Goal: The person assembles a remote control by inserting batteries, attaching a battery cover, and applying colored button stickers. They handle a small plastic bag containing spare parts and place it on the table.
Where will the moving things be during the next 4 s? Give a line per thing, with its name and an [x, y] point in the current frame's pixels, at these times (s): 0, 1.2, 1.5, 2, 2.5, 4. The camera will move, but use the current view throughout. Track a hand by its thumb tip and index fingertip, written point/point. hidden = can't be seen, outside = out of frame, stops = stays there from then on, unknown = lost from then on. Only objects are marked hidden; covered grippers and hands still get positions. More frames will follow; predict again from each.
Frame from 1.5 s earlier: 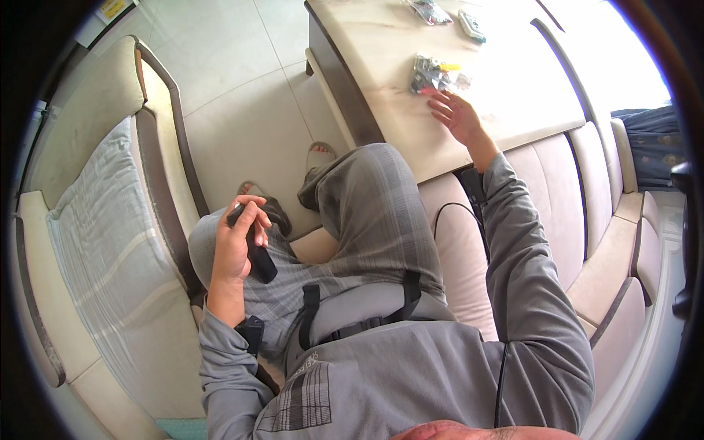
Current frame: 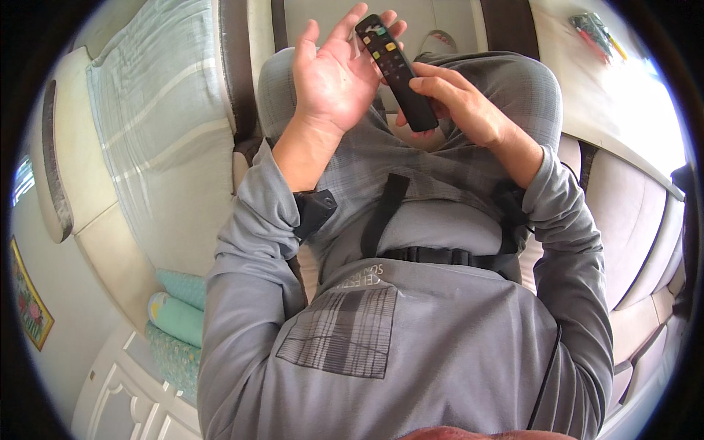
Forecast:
black remote control: [396, 73] [416, 149] [419, 158] [411, 157] [412, 149] [413, 135]
small white sticker strip: hidden hidden [426, 109] [430, 81] [445, 90] [418, 87]
left hand: [302, 21]/[368, 4] [429, 109]/[452, 84] [444, 124]/[464, 88] [442, 118]/[460, 118] [433, 91]/[456, 108] [409, 69]/[432, 80]
right hand: [414, 81]/[394, 86] [437, 81]/[436, 86] [434, 97]/[432, 108] [447, 71]/[450, 85] [457, 81]/[467, 91] [430, 89]/[428, 97]

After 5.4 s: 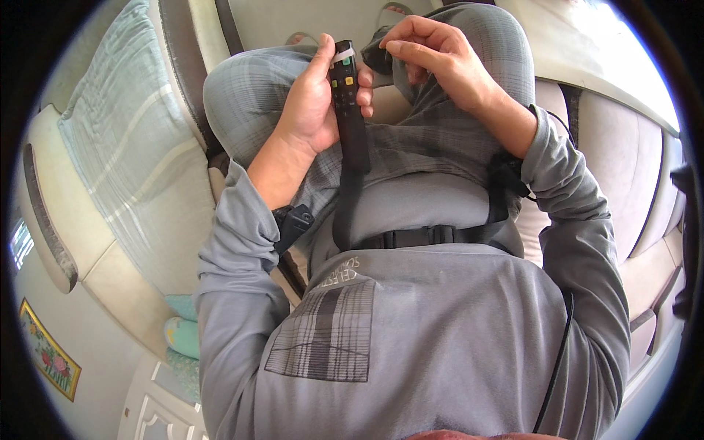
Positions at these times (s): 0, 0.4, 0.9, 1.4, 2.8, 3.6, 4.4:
black remote control: [349, 107] [324, 110] [324, 116] [336, 118] [195, 119] [159, 103] hidden
clear plastic bag of spare parts: hidden hidden hidden outside outside [547, 9] [611, 39]
small white sticker strip: [343, 55] [308, 51] [308, 60] hidden hidden hidden hidden
left hand: [320, 37]/[362, 63] [303, 32]/[332, 61] [308, 38]/[333, 58] [315, 46]/[359, 49] [158, 84]/[173, 72] [180, 59]/[190, 66] unknown

